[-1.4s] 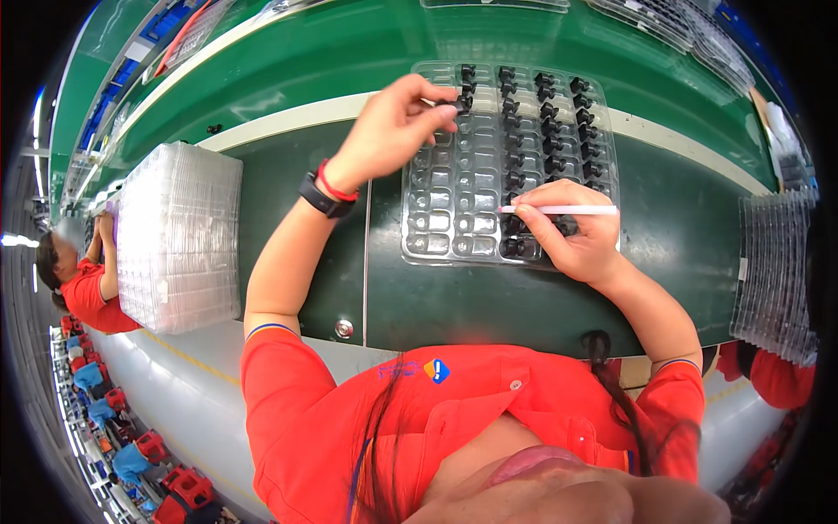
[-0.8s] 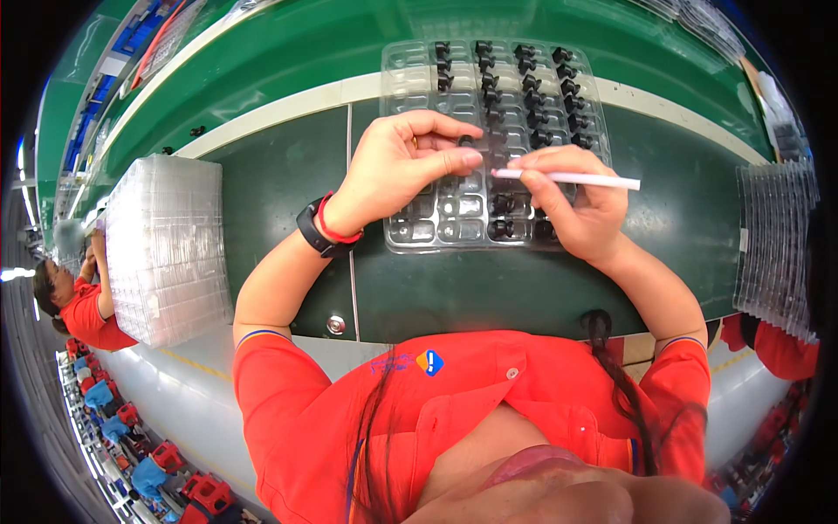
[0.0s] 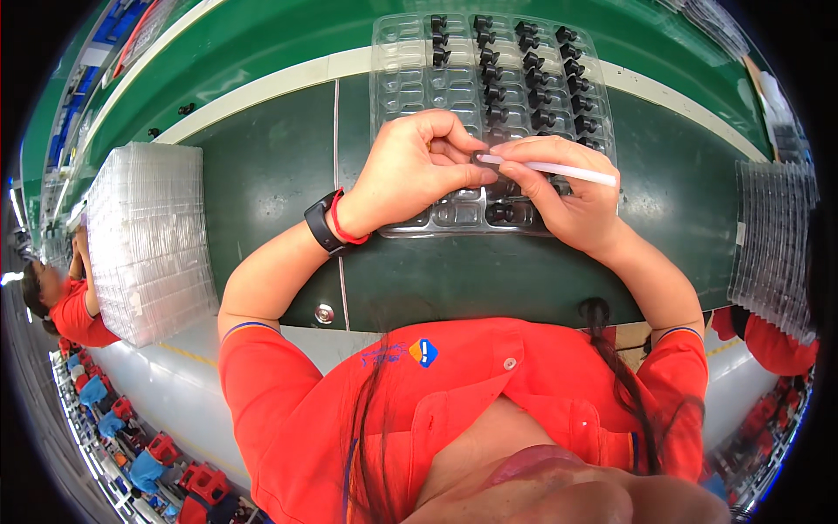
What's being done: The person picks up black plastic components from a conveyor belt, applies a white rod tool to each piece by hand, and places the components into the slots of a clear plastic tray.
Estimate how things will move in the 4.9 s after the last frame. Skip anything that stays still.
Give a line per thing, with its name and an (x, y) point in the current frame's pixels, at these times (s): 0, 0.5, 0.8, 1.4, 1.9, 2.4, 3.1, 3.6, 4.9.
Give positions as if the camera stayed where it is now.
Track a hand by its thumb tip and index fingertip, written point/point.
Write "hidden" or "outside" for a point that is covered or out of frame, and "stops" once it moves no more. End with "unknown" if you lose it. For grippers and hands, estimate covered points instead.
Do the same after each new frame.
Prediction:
white rod tool: (546, 169) (544, 164) (563, 157) (551, 158) (553, 159) (576, 156) (548, 157) (547, 161) (557, 153)
black plastic component: (479, 159) (478, 160) (478, 152) (435, 70) (439, 76) stops
black plastic component: (187, 109) (187, 109) (187, 109) (187, 109) (219, 92) (408, 64) (486, 153) (483, 156) (441, 91)
left hand: (487, 174)/(474, 157) (488, 176)/(470, 161) (480, 163)/(471, 146) (438, 77)/(439, 63) (217, 85)/(207, 75) (405, 75)/(404, 56) (485, 168)/(474, 150) (487, 170)/(474, 154) (439, 99)/(447, 78)
right hand: (513, 166)/(508, 153) (509, 164)/(503, 151) (521, 158)/(517, 146) (518, 160)/(513, 150) (521, 158)/(519, 150) (538, 149)/(534, 138) (514, 157)/(506, 146) (510, 160)/(502, 147) (521, 159)/(517, 151)

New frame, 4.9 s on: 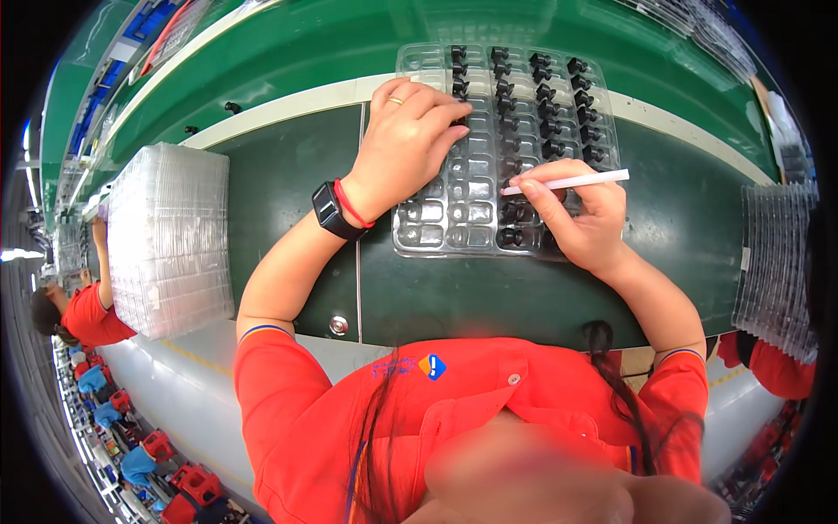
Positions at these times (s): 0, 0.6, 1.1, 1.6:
black plastic component: (233, 107) (233, 107) (233, 107) (264, 96)
left hand: (458, 128)/(466, 108) (458, 140)/(454, 104) (413, 100)/(411, 66) (266, 93)/(257, 85)

